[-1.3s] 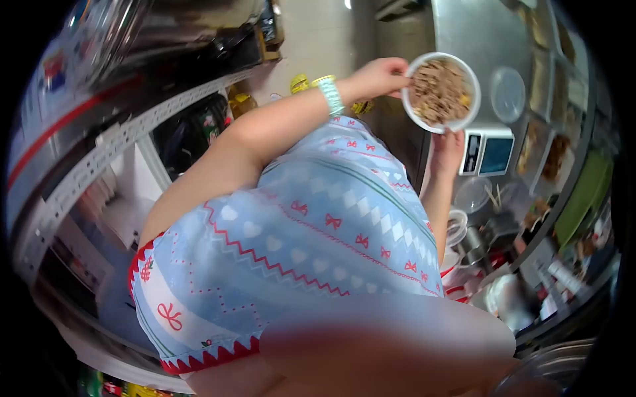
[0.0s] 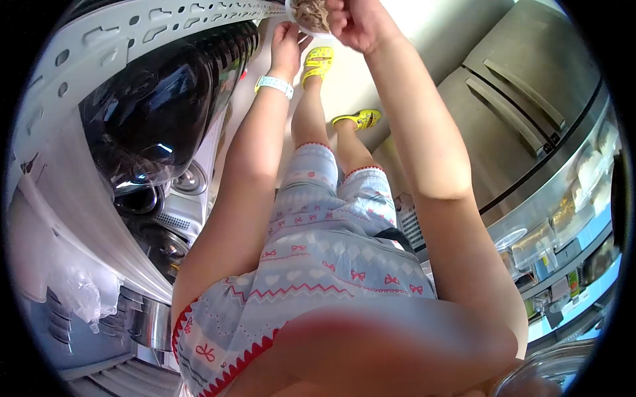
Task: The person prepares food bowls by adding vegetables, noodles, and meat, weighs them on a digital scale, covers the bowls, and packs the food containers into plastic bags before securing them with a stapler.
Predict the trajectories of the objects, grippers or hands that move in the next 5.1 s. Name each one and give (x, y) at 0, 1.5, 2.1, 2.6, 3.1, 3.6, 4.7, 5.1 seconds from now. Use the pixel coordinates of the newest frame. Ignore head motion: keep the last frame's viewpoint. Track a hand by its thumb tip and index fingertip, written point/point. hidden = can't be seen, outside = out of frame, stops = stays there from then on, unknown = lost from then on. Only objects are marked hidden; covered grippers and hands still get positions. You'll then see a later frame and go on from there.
white bowl of sliced meat: (312, 12) (330, 13) (328, 13) (320, 16) (315, 15) (320, 14) (319, 10) (317, 10)
left hand: (296, 25)/(296, 24) (296, 33)/(295, 32) (306, 33)/(302, 30) (307, 36)/(302, 30) (295, 31)/(291, 30) stops
right hand: outside (320, 58)/(315, 58) (345, 29)/(344, 31) (356, 24)/(364, 24) (339, 26)/(340, 12) (348, 34)/(358, 27) (352, 23)/(352, 24) (366, 19)/(363, 19)

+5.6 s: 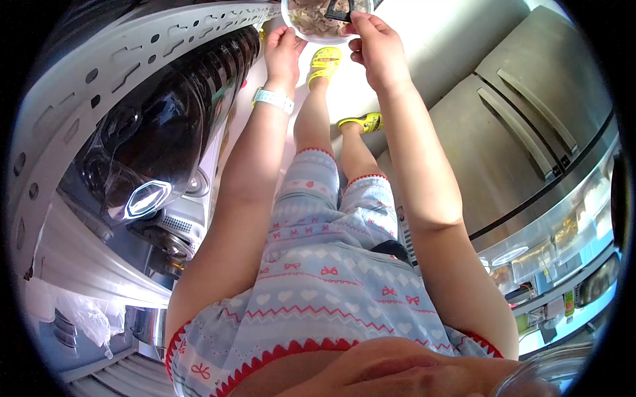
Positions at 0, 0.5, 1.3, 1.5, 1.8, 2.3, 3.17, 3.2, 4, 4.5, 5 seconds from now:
white bowl of sliced meat: (326, 16) (326, 14) (346, 27) (400, 70) (506, 207) (512, 256) (503, 275) stops
black microwave door: hidden hidden hidden hidden hidden hidden hidden hidden hidden (474, 376) (457, 382)
left hand: (291, 29)/(290, 26) (289, 25)/(288, 20) (297, 31)/(301, 26) (338, 60)/(344, 59) (468, 152)/(467, 141) (529, 221)/(528, 214) (436, 305)/(436, 306) (434, 313)/(433, 314) outside (438, 392)/(440, 390) (429, 395)/(432, 394)
right hand: (355, 14)/(347, 20) outside (376, 40)/(377, 37) (413, 88)/(414, 85) (480, 200)/(480, 196) (497, 248)/(495, 243) (386, 299)/(383, 292) (385, 300)/(382, 293) (389, 309)/(387, 309) (373, 296)/(372, 300) (379, 297)/(383, 302)

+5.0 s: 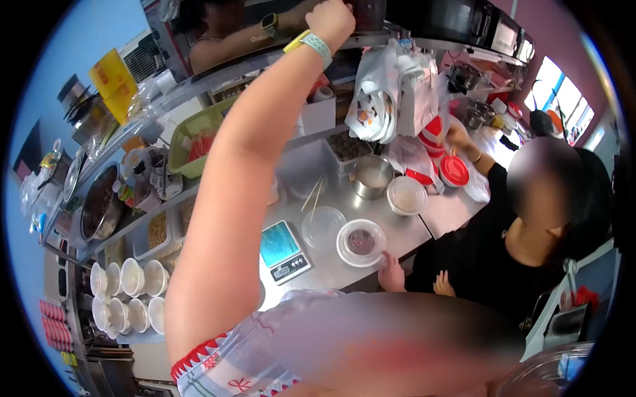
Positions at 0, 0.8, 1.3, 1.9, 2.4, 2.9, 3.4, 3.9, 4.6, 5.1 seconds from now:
round clear container with dark sauce: (361, 243) (361, 243) (361, 243) (361, 243) (362, 242) (361, 241) (371, 240) (380, 239) stops
rectangular box of white rice: hidden hidden hidden hidden (318, 246) (341, 240) (351, 250) (351, 250) (351, 250) hidden
black microwave door: (273, 28) (97, 162) (80, 178) hidden hidden hidden hidden hidden hidden hidden
left hand: (355, 3)/outside (106, 245)/(82, 240) (102, 282)/(89, 260) (268, 191)/(309, 179) (296, 252)/(304, 244) (340, 245)/(334, 243) (222, 282)/(220, 275) (177, 301)/(175, 294) (220, 303)/(223, 301) (212, 314)/(214, 311)
right hand: (383, 266)/(384, 249) (389, 247)/(387, 237) outside (364, 189)/(357, 176) (380, 241)/(381, 243) (378, 237)/(379, 239) (339, 247)/(334, 247) (211, 233)/(203, 232) (245, 252)/(241, 249) (244, 235)/(244, 231)

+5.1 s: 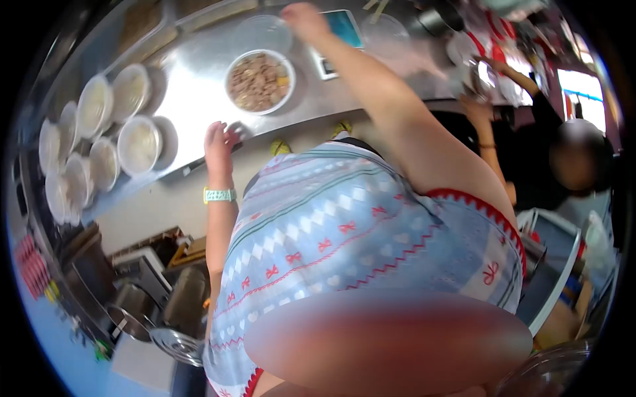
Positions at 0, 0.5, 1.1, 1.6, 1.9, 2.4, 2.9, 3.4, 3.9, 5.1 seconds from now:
clear round plastic lid: (263, 36) (260, 43) (264, 63) (226, 94) (207, 112) stops
pair of wooden chopsticks: (378, 7) (378, 7) (378, 7) (378, 7) (378, 7) (347, 27) (294, 71) (300, 68) (282, 64) (278, 66)
left hand: (222, 127)/(222, 122) (228, 121)/(228, 117) (204, 112)/(204, 103) (209, 104)/(196, 97) (225, 125)/(205, 110) (231, 135)/(223, 128) (246, 129)/(246, 125) (231, 133)/(232, 128) (226, 133)/(227, 127) (229, 128)/(230, 122)
right hand: (291, 14)/(289, 11) (282, 58)/(274, 53) (272, 42)/(271, 42) (300, 29)/(293, 23) (380, 8)/outside outside (299, 53)/(292, 65) (301, 55)/(296, 67) (266, 59)/(268, 65) (263, 57)/(266, 68)

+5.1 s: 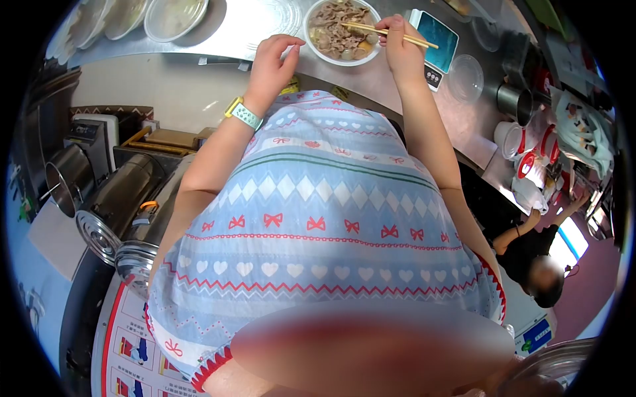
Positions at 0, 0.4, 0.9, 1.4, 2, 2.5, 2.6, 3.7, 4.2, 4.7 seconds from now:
clear round plastic lid: (272, 17) (272, 17) (272, 17) (272, 17) (272, 17) (272, 17) (272, 17) (221, 29) (279, 45) (302, 25)
pair of wooden chopsticks: (391, 35) (388, 36) (384, 31) (380, 43) (398, 27) (415, 23) (409, 30) (416, 62) (486, 42) (495, 55)
left hand: (298, 50)/(302, 44) (303, 45)/(307, 41) (300, 45)/(304, 41) (293, 44)/(298, 39) (284, 42)/(290, 37) (275, 54)/(276, 44) (273, 57)/(275, 46) (222, 60)/(216, 60) (249, 71)/(247, 70) (276, 54)/(272, 53)
right hand: (388, 19)/(377, 27) (387, 21)/(379, 30) (384, 17)/(375, 23) (381, 29)/(370, 33) (405, 15)/(392, 21) (409, 11)/(397, 19) (413, 18)/(401, 25) (438, 57)/(421, 58) (498, 54)/(490, 50) (431, 33)/(415, 23)

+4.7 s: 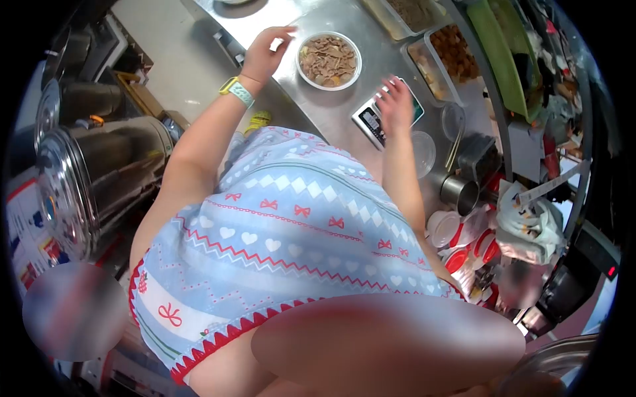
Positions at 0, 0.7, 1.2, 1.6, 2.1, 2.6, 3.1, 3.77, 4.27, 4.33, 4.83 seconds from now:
clear round plastic lid: (316, 42) (338, 60) (338, 65) (334, 66) (333, 68) (339, 66) (343, 67) (341, 61) (353, 62) stops
left hand: (289, 41)/(287, 39) (328, 53)/(333, 33) (324, 50)/(331, 35) (344, 38)/(344, 43) (343, 40)/(341, 45) (328, 67)/(352, 46) (315, 83)/(349, 63) (330, 65)/(342, 39) (341, 70)/(350, 51) (346, 73)/(356, 55) (397, 156)/(403, 150)
right hand: (406, 89)/(398, 81) (365, 79)/(374, 73) (362, 80)/(364, 77) (348, 43)/(345, 45) (360, 68)/(363, 66) (344, 83)/(372, 73) (322, 91)/(360, 77) (338, 70)/(368, 60) (445, 128)/(452, 124) (485, 189)/(489, 188) (517, 250)/(516, 251)

